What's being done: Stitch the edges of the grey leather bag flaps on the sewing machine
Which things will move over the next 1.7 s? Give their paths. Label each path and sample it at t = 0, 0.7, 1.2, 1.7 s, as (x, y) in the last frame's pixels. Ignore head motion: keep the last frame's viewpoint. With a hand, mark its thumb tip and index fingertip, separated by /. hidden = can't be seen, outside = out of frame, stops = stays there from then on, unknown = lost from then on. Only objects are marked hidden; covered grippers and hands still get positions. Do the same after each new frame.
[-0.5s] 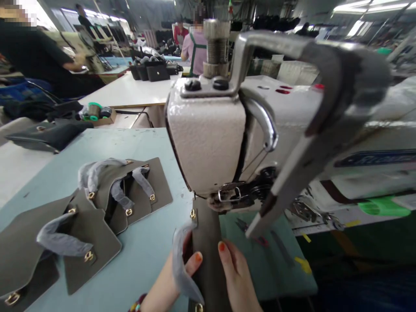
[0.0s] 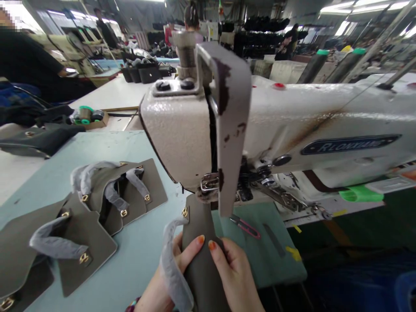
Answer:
grey leather bag flap with wrapped handle: (203, 260) (201, 248) (200, 235) (194, 223)
left hand: (202, 235)/(203, 228) (201, 223)/(204, 220) (198, 206)/(201, 200) unknown
right hand: (212, 241)/(210, 261) (210, 229)/(212, 248) (208, 210)/(208, 226) (205, 204)/(208, 220)

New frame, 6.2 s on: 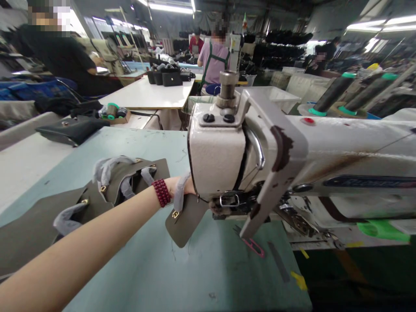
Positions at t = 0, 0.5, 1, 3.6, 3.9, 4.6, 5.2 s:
grey leather bag flap with wrapped handle: hidden hidden (199, 231) (201, 216) (204, 225) (203, 225) (205, 219)

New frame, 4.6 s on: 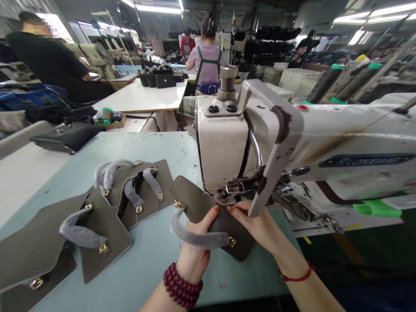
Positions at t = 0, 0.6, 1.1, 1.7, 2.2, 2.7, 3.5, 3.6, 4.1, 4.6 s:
left hand: (218, 207)/(212, 199) (217, 200)/(215, 190) unknown
right hand: (230, 207)/(232, 222) (227, 207)/(224, 217) (225, 213)/(226, 229) (218, 223)/(220, 237) (220, 232)/(222, 255) (225, 230)/(221, 256) (221, 232)/(225, 255) (221, 231)/(223, 253) stops

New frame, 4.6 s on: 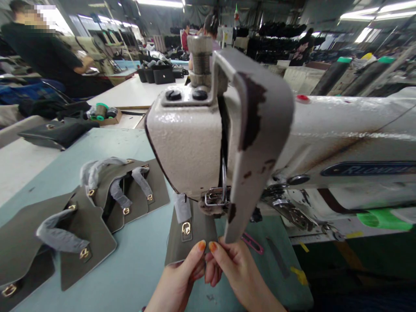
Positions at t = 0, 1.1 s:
grey leather bag flap with wrapped handle: (195, 221) (184, 209)
left hand: (204, 241)/(203, 270) (197, 213)/(197, 233)
right hand: (210, 242)/(207, 264) (206, 211)/(200, 227)

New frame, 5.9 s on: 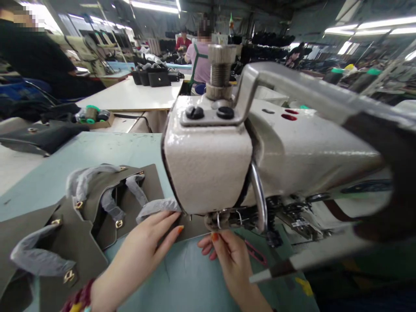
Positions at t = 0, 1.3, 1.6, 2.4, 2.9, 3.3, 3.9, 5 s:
grey leather bag flap with wrapped handle: (185, 225) (163, 224) (162, 225) (157, 227) (167, 218) (162, 221) (161, 213) (172, 230)
right hand: (213, 232)/(201, 246) (210, 229)/(207, 242) (212, 229)/(208, 243) (209, 227)/(203, 249) (212, 226)/(205, 241) (213, 229)/(214, 245) (215, 227)/(203, 241) (209, 231)/(208, 245)

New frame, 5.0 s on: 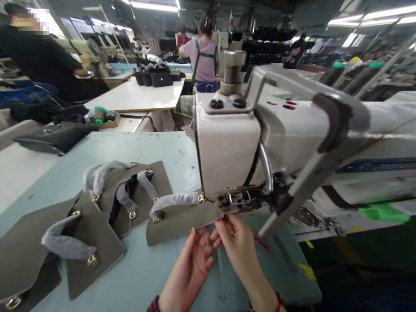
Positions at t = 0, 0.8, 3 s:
grey leather bag flap with wrapped handle: (184, 218) (176, 215) (164, 213)
left hand: (201, 233)/(208, 238) (209, 214)/(206, 237) (208, 208)/(208, 226)

